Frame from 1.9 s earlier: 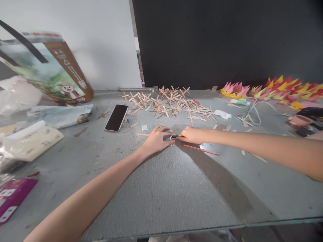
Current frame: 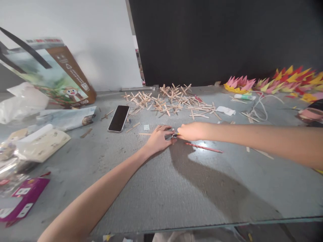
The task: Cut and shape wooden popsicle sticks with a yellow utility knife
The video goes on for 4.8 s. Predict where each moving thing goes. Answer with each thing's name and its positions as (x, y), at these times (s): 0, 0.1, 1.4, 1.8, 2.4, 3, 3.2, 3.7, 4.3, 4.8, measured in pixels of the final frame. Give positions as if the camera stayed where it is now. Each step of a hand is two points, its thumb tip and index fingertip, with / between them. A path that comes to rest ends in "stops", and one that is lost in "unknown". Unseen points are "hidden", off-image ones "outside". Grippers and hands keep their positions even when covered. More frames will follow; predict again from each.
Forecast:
yellow utility knife: (177, 134) (177, 135) (181, 135) (181, 136) (178, 135) (182, 129) (185, 125) (186, 121) (186, 118) (186, 118)
wooden popsicle stick: (173, 132) (173, 132) (173, 133) (173, 132) (173, 133) (172, 124) (175, 118) (171, 118) stops
left hand: (175, 140)/(176, 134) (175, 140)/(176, 133) (176, 140)/(176, 134) (176, 140)/(176, 133) (176, 140)/(175, 131) (163, 124)/(165, 129) (177, 123)/(178, 129) (175, 122)/(175, 127) (172, 121)/(172, 128) (172, 121)/(172, 128)

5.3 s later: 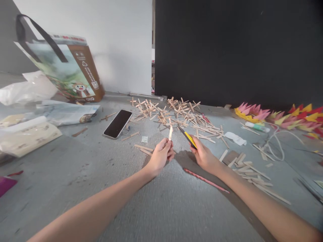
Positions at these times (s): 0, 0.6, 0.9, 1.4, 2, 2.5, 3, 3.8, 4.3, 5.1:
wooden popsicle stick: (171, 135) (176, 137) (178, 138) stops
left hand: (173, 139)/(171, 148) (177, 142)/(176, 151) (177, 143)/(177, 151) (177, 143)/(178, 151) stops

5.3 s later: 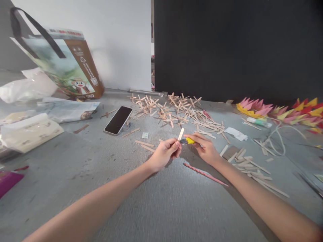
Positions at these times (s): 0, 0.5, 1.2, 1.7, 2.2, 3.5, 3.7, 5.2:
yellow utility knife: (190, 141) (189, 141) (189, 140) (190, 141) (189, 140) (187, 151) (191, 158) (187, 159)
wooden popsicle stick: (180, 136) (180, 135) (180, 135) (180, 135) (180, 134) (177, 148) (179, 149) (183, 151)
left hand: (180, 141)/(179, 150) (180, 141)/(180, 150) (180, 141)/(180, 150) (179, 140)/(179, 149) (179, 140)/(179, 148) (176, 147)/(176, 151) (178, 149)/(178, 153) (177, 153)/(179, 158)
right hand: (193, 142)/(184, 137) (193, 143)/(183, 137) (193, 142)/(183, 136) (193, 142)/(183, 137) (193, 142)/(183, 138) (193, 157)/(183, 146) (195, 164)/(186, 148) (194, 171)/(188, 159)

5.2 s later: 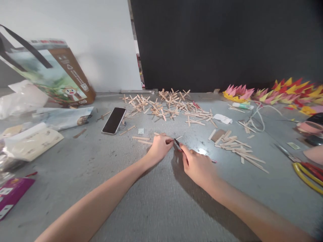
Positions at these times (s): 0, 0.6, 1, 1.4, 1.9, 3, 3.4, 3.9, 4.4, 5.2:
yellow utility knife: (179, 146) (178, 144) (178, 145) (179, 145) (180, 137) (195, 134) (199, 133) (193, 137) (192, 129) (185, 131)
wooden popsicle stick: (176, 139) (176, 139) (176, 139) (176, 140) (174, 141) (181, 142) (184, 142) (181, 143) (164, 125) (169, 132)
red patterned pencil: (213, 161) (213, 161) (213, 161) (213, 161) (213, 161) (213, 161) (213, 161) (213, 161) (213, 161) (210, 140)
left hand: (171, 142)/(172, 146) (171, 142)/(174, 145) (171, 142)/(173, 144) (171, 142)/(173, 147) (172, 142)/(174, 146) (179, 146)/(181, 144) (179, 145)/(179, 148) (179, 145)/(177, 149) (169, 131)/(166, 134) (170, 132)/(168, 136)
right hand: (185, 155)/(180, 145) (188, 157)/(180, 147) (189, 157)/(180, 147) (187, 155)/(181, 144) (188, 151)/(183, 137) (188, 139)/(194, 146) (191, 136)/(198, 144) (185, 139)/(187, 144) (188, 130)/(192, 135) (178, 133)/(178, 136)

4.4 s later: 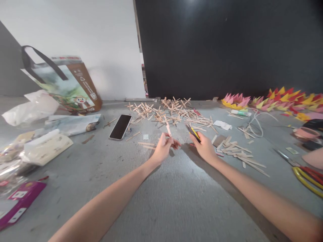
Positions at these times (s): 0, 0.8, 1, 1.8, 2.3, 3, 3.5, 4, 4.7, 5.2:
yellow utility knife: (195, 134) (188, 137) (189, 137) (187, 151) (187, 152) (187, 152) (184, 151) (181, 148) stops
wooden popsicle stick: (169, 131) (173, 137) (176, 139) (176, 142) stops
red patterned pencil: (178, 144) (212, 144) (211, 144) stops
left hand: (174, 136)/(171, 139) (175, 137)/(172, 142) (173, 141)/(174, 142) (172, 145)/(174, 148) stops
right hand: (191, 135)/(195, 141) (182, 138)/(182, 142) (183, 139)/(184, 142) (189, 156)/(183, 145) stops

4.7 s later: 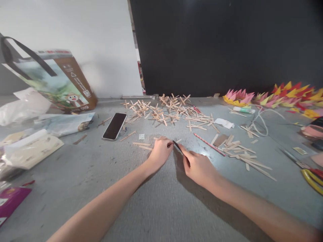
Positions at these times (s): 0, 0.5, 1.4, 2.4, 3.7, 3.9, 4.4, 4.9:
yellow utility knife: (180, 150) (178, 149) (180, 150) (181, 128) (182, 129) (184, 128) (180, 130) (177, 133)
wooden popsicle stick: (176, 143) (176, 142) (176, 142) (173, 138) (171, 140) (171, 138) (168, 134) (164, 135)
left hand: (171, 145)/(172, 150) (171, 145)/(172, 150) (172, 145)/(173, 149) (173, 141)/(173, 141) (167, 132)/(163, 137) (167, 132)/(169, 140) (166, 132)/(167, 140) (170, 135)/(169, 138)
right hand: (186, 159)/(179, 145) (186, 159)/(179, 145) (188, 160)/(180, 146) (176, 132)/(180, 137) (177, 133)/(184, 139) (179, 132)/(184, 138) (176, 135)/(182, 140) (174, 139)/(177, 140)

